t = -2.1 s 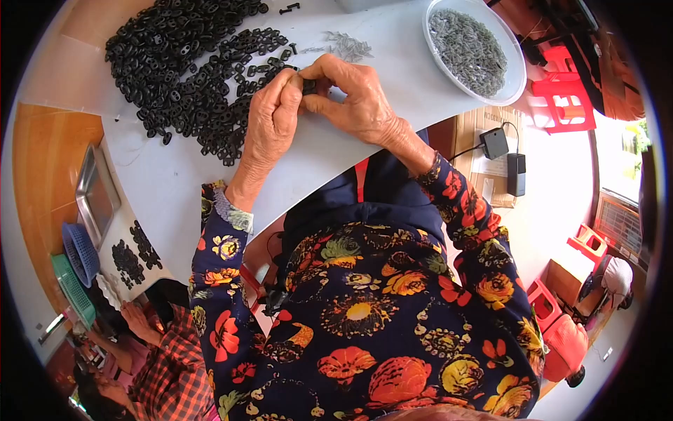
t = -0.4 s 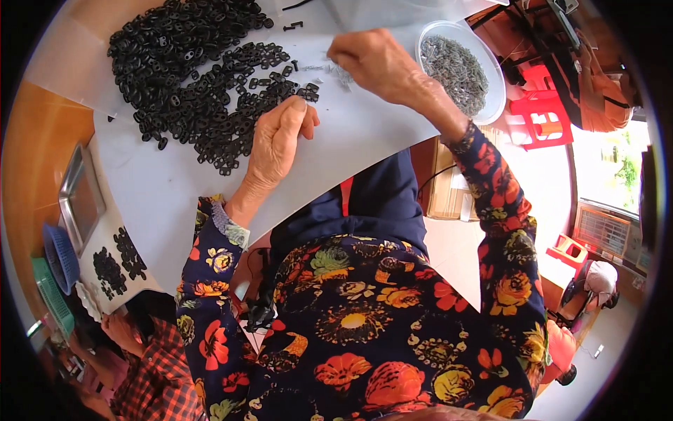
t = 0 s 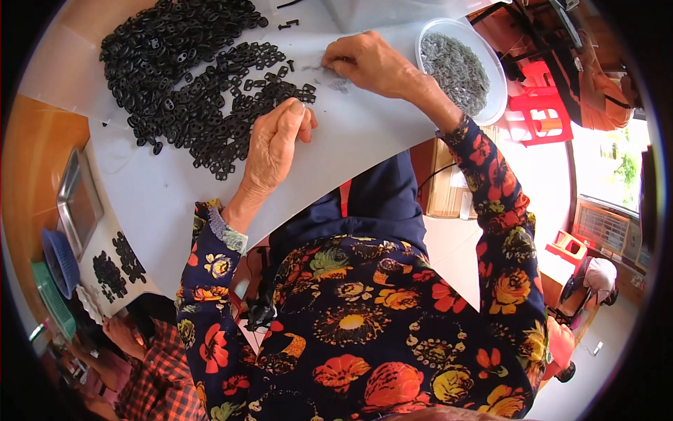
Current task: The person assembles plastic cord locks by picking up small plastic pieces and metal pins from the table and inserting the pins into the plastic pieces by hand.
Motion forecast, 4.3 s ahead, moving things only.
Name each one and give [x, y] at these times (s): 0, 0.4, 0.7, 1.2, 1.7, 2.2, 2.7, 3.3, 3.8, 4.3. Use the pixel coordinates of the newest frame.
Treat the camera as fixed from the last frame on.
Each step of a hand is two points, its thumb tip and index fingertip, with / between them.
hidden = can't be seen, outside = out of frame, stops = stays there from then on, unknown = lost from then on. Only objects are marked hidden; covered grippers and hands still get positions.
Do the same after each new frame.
left hand: [298, 100]/[300, 131] [299, 100]/[301, 131] [300, 100]/[300, 133] [304, 102]/[310, 128] [307, 100]/[310, 124] [308, 100]/[313, 125] [312, 101]/[314, 123] [234, 108]/[239, 98] [238, 106]/[239, 101] [222, 92]/[230, 82]
right hand: [334, 59]/[328, 54] [334, 58]/[328, 53] [342, 51]/[335, 48] [338, 70]/[339, 70] [332, 65]/[326, 64] [331, 71]/[326, 69] [333, 66]/[333, 64] [328, 115]/[325, 107] [324, 117]/[320, 107] [324, 110]/[320, 102]

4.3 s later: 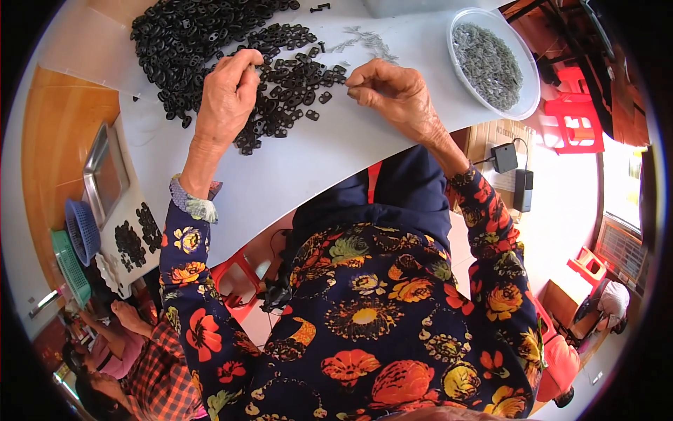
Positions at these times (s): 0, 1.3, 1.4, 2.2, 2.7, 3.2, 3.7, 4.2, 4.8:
black plastic cord lock insert: hidden [294, 74] [292, 74] [339, 86] [347, 78] [347, 86] stops
left hand: [252, 71]/[260, 61] [287, 77]/[289, 73] [288, 76]/[288, 73] [337, 95]/[347, 60] [345, 89]/[343, 76] [346, 89]/[348, 86] [344, 97]/[347, 99] [342, 99]/[342, 103] [350, 94]/[348, 97]
right hand: [354, 93]/[350, 85] [354, 95]/[349, 88] [353, 94]/[349, 88] [354, 91]/[344, 76] [358, 84]/[352, 81] [364, 79]/[357, 74] [359, 83]/[353, 64] [356, 86]/[349, 71] [353, 79]/[354, 85]

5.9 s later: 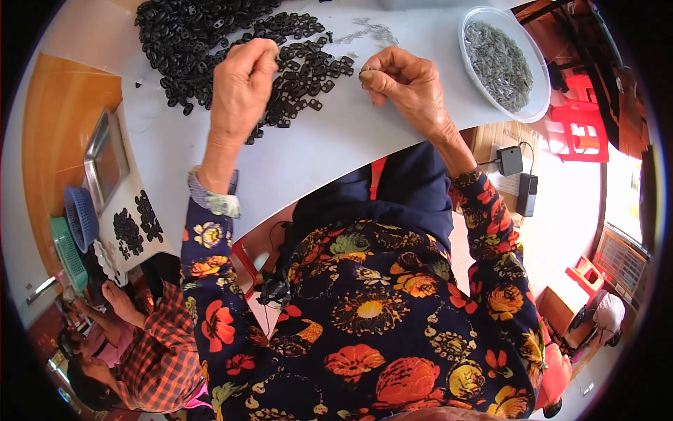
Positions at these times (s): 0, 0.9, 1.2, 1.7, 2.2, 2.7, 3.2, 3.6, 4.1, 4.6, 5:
black oval cord lock shell: hidden [288, 56] [344, 68] [348, 65] hidden hidden hidden [355, 57] [356, 62] [356, 65] [357, 71]
small metal spring pins: [361, 71] [353, 72] [366, 60] [355, 56] hidden hidden hidden hidden hidden hidden hidden
left hand: [276, 53]/[279, 49] [288, 62]/[285, 57] [334, 72]/[336, 64] [348, 54]/[348, 52] [349, 46]/[351, 46] [349, 39]/[353, 33] [359, 49]/[363, 42] [356, 58]/[352, 70] [351, 61]/[344, 72] stops
right hand: [365, 75]/[365, 76] [365, 79]/[362, 77] [371, 67]/[365, 66] [367, 68]/[361, 62] [364, 72]/[364, 64] [367, 72]/[365, 64] [366, 71]/[367, 61] [367, 68]/[369, 61] [368, 75]/[364, 58] [358, 80]/[356, 58] [350, 90]/[355, 65]

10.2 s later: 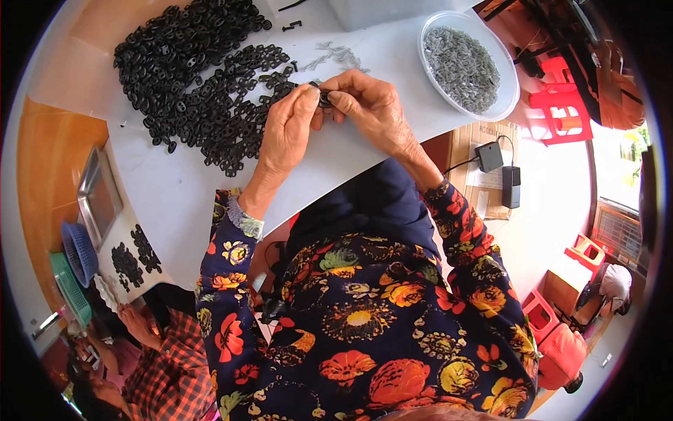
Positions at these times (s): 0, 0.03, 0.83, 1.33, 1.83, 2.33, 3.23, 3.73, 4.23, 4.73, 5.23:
black plastic cord lock insert: hidden hidden hidden hidden hidden hidden [303, 106] [309, 110] [309, 116] [325, 126] [330, 126]
left hand: [318, 90]/[313, 109] [317, 90]/[313, 110] [320, 106]/[318, 118] [343, 149]/[338, 160] [351, 150]/[344, 156] [348, 150]/[345, 156] [295, 106]/[300, 102] [302, 107]/[307, 97] [304, 119]/[308, 109] [321, 126]/[325, 126] [325, 128]/[328, 128]
right hand: [332, 96]/[324, 93] [333, 96]/[324, 92] [333, 101]/[325, 91] [294, 35]/[287, 36] [269, 109]/[260, 103] [267, 107]/[266, 100] [313, 108]/[306, 104] [321, 101]/[312, 100] [320, 117]/[322, 112] [335, 56]/[333, 54] [337, 56]/[335, 55]

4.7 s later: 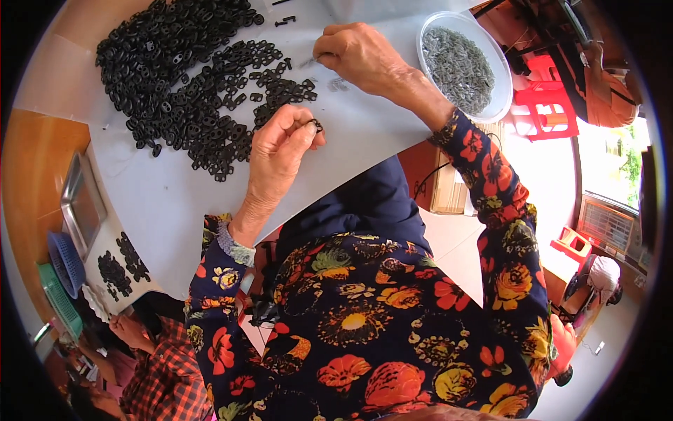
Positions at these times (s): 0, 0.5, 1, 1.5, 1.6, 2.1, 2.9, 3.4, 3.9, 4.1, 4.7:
right hand: [325, 53]/[323, 50] [327, 53]/[325, 52] [323, 52]/[323, 52] [323, 59]/[325, 58] [324, 57]/[327, 58] [328, 59]/[327, 55] [331, 107]/[322, 91] [329, 109]/[320, 90] [322, 106]/[324, 110] [320, 106]/[325, 113] [321, 104]/[320, 108]

